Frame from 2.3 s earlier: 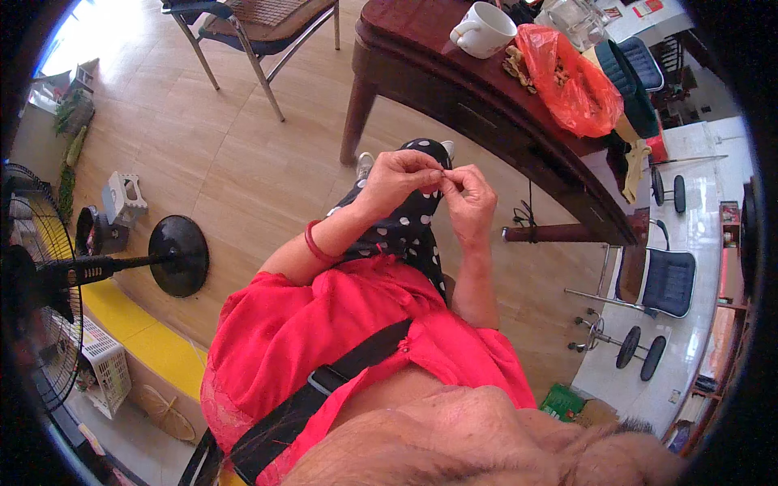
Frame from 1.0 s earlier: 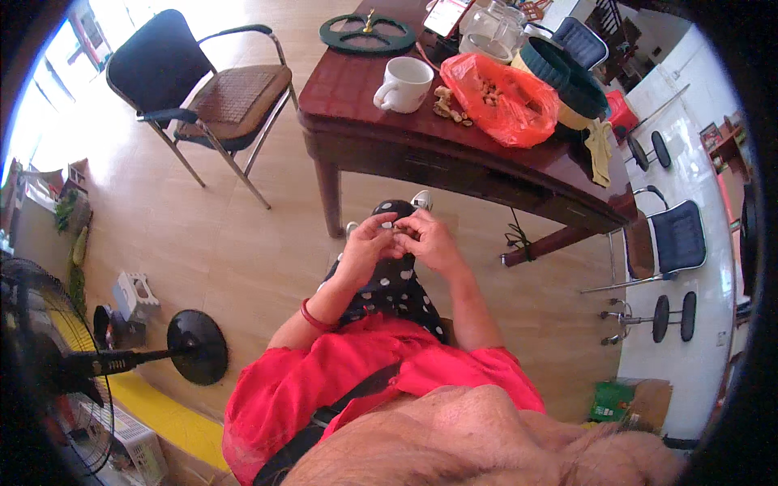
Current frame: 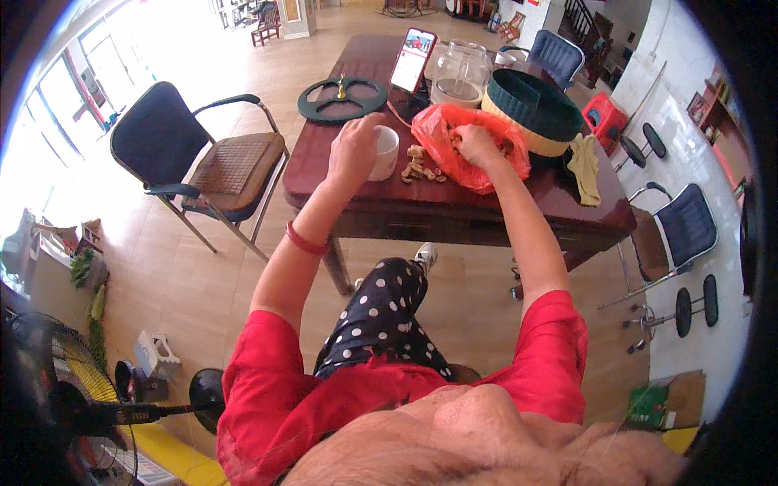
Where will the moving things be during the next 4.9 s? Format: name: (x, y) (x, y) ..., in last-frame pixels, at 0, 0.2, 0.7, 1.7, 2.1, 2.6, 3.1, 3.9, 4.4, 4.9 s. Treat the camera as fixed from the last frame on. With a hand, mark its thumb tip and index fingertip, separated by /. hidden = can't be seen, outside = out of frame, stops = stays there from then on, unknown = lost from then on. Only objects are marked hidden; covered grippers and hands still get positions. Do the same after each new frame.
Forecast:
handful of peanuts: hidden hidden hidden (476, 119) (440, 214) (409, 300) (411, 314) (423, 311) stops
peanut in its shell: hidden hidden hidden hidden hidden (398, 282) (393, 295) (399, 299) stops
left hand: (377, 132)/(379, 119) (384, 176)/(388, 166) (377, 276)/(376, 271) (382, 295)/(381, 290) (382, 297)/(382, 293) (378, 296)/(376, 288) (381, 291)/(387, 289) (393, 299)/(396, 298) (397, 308)/(396, 306) (396, 304)/(401, 296)
right hand: (456, 139)/(452, 136) (442, 135)/(438, 123) (451, 129)/(455, 129) (475, 113)/(469, 104) (445, 203)/(438, 198) (406, 282)/(401, 283) (407, 296)/(398, 291) (403, 305)/(402, 301) (402, 311)/(407, 310) (407, 310)/(407, 306)

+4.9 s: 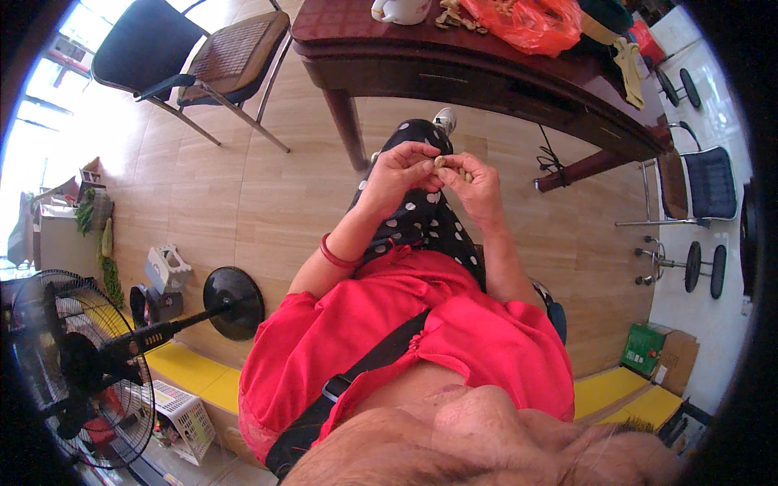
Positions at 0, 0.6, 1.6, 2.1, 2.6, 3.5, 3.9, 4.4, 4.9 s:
peanut in its shell: (439, 162) (440, 164) (441, 166) (443, 166) (463, 157) (477, 160) (477, 110) (471, 36) (460, 5)
left hand: (430, 162)/(435, 153) (436, 163)/(441, 164) (430, 163)/(444, 157) (439, 171)/(448, 169) (427, 175)/(432, 156) (412, 61)/(423, 42) (586, 129)/(628, 184) (555, 266)/(658, 223) (392, 134)/(419, 142)
right hand: (442, 170)/(441, 166) (445, 171)/(442, 168) (451, 177)/(448, 164) (447, 176)/(451, 166) (454, 164)/(458, 157) (467, 162)/(470, 158) (485, 155)/(484, 149) (468, 44)/(473, 38) (463, 6)/(465, 3)

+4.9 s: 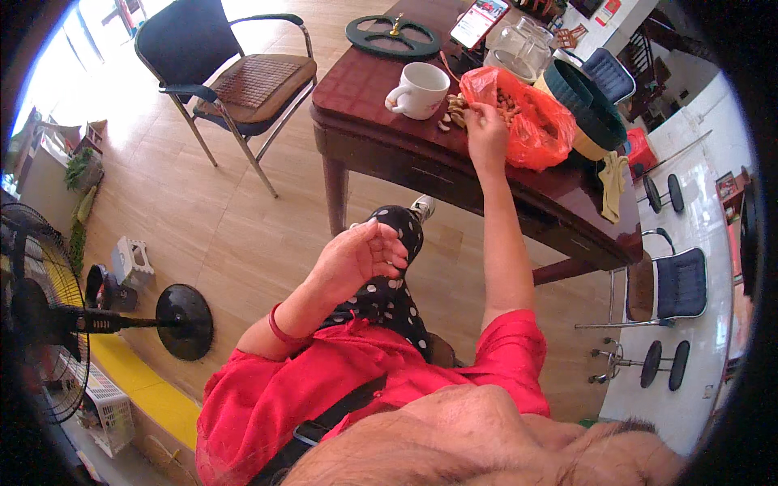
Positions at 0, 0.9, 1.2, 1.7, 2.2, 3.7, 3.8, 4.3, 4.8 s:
handful of peanuts: hidden (405, 241) (417, 248) (426, 252) (428, 259) hidden hidden hidden hidden
left hand: (371, 222)/(392, 236) (396, 253)/(395, 241) (384, 232)/(394, 237) (386, 239)/(396, 240) (397, 246)/(404, 245) (394, 243)/(398, 241) (390, 240)/(399, 238) (388, 241)/(401, 239) (394, 248)/(405, 242)
right hand: (469, 110)/(472, 108) (427, 215)/(398, 211) (425, 227)/(410, 223) (403, 244)/(405, 236) (406, 249)/(409, 249) (400, 249)/(400, 245) (403, 248)/(401, 246) (403, 260)/(396, 247) (404, 254)/(409, 250)

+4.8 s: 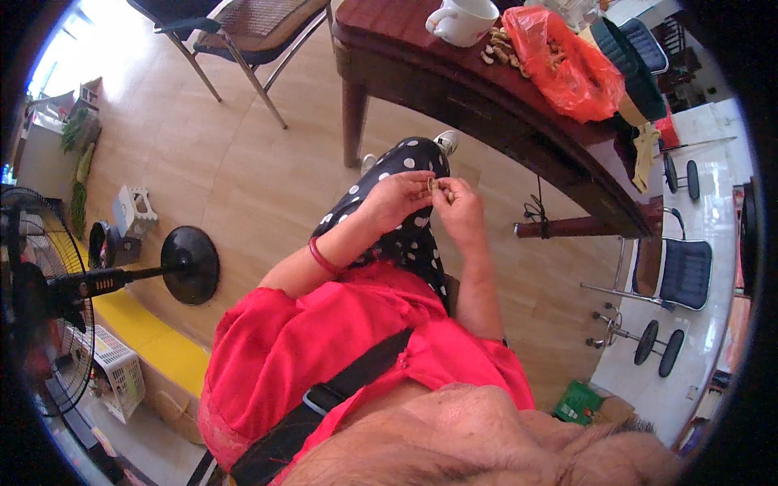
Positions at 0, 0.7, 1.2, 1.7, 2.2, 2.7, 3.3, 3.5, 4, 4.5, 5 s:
white ceramic mug: (466, 21) (466, 21) (466, 21) (466, 21) (462, 17) (432, 1) (421, 15) stops
handful of peanuts: hidden hidden hidden hidden hidden hidden (418, 164) (414, 162) (410, 176) (416, 186) hidden
peanut in its shell: (432, 185) (429, 163) (496, 59) (495, 53) hidden hidden hidden hidden hidden hidden hidden
left hand: (422, 181)/(433, 175) (414, 170)/(425, 159) (414, 66)/(427, 55) outside (433, 24)/(420, 26) (404, 16)/(399, 17) (405, 152)/(401, 143) (396, 169)/(394, 162) (392, 185)/(388, 172) (393, 182)/(392, 181) (391, 176)/(400, 178)
right hand: (434, 189)/(439, 185) (429, 166)/(434, 164) (495, 60)/(503, 60) (502, 57)/(505, 59) (509, 57)/(511, 58) (515, 59)/(515, 62) (430, 143)/(416, 136) (431, 143)/(411, 137) (445, 159)/(412, 143) (436, 163)/(411, 157) (409, 186)/(404, 185)

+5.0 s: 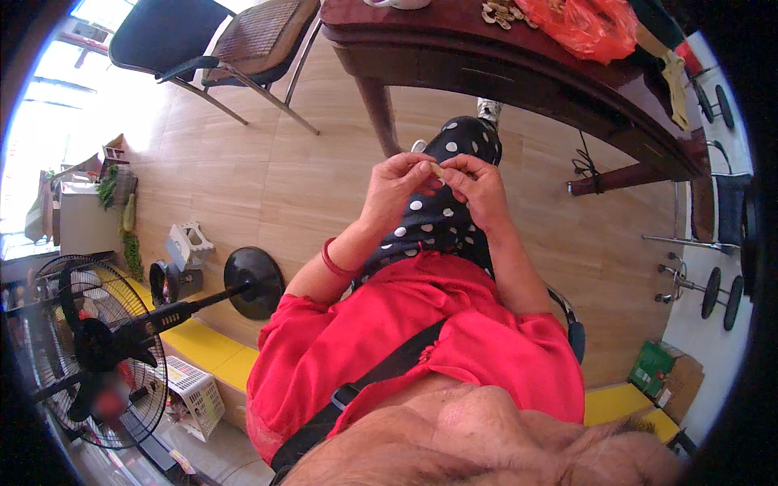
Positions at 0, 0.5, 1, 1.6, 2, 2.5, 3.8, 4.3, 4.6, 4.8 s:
peanut in its shell: (438, 170) (442, 168) (451, 176) (444, 173) (443, 172) (440, 172) (440, 174) (443, 172) (443, 166) (483, 61)
left hand: (425, 164)/(435, 164) (434, 170)/(443, 158) (442, 180)/(451, 170) (438, 178)/(446, 167) (438, 176)/(441, 172) (436, 173)/(438, 172) (425, 165)/(442, 165) (433, 169)/(445, 169) (434, 167)/(444, 172) (432, 172)/(438, 165)
right hand: (445, 171)/(441, 171) (444, 175)/(443, 172) (447, 179)/(454, 185) (448, 182)/(447, 175) (441, 183)/(442, 173) (439, 178)/(439, 172) (449, 177)/(448, 173) (441, 179)/(443, 170) (444, 170)/(446, 164) (477, 63)/(479, 62)

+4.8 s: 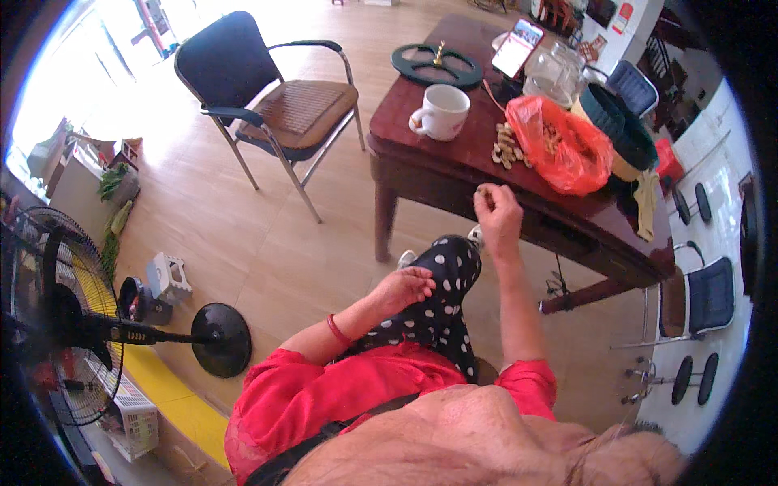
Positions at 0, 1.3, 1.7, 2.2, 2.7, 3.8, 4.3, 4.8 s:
handful of peanuts: hidden hidden hidden (454, 250) (454, 268) hidden hidden hidden
peanut in its shell: (485, 193) (494, 137) hidden hidden hidden hidden hidden hidden
peanut in its shell: hidden hidden hidden (448, 241) (442, 251) (450, 264) stops
left hand: (424, 278)/(429, 274) (451, 95)/(451, 89) (431, 236)/(433, 234) (432, 257)/(430, 252) (435, 256)/(432, 255) (443, 263)/(448, 268) (442, 261)/(448, 254) (443, 263)/(448, 258)
right hand: (480, 194)/(482, 193) (493, 137)/(495, 135) (501, 160)/(492, 160) (485, 230)/(453, 217) (471, 241)/(444, 234) (451, 266)/(454, 270) (449, 267)/(448, 264) (449, 268)/(450, 265)

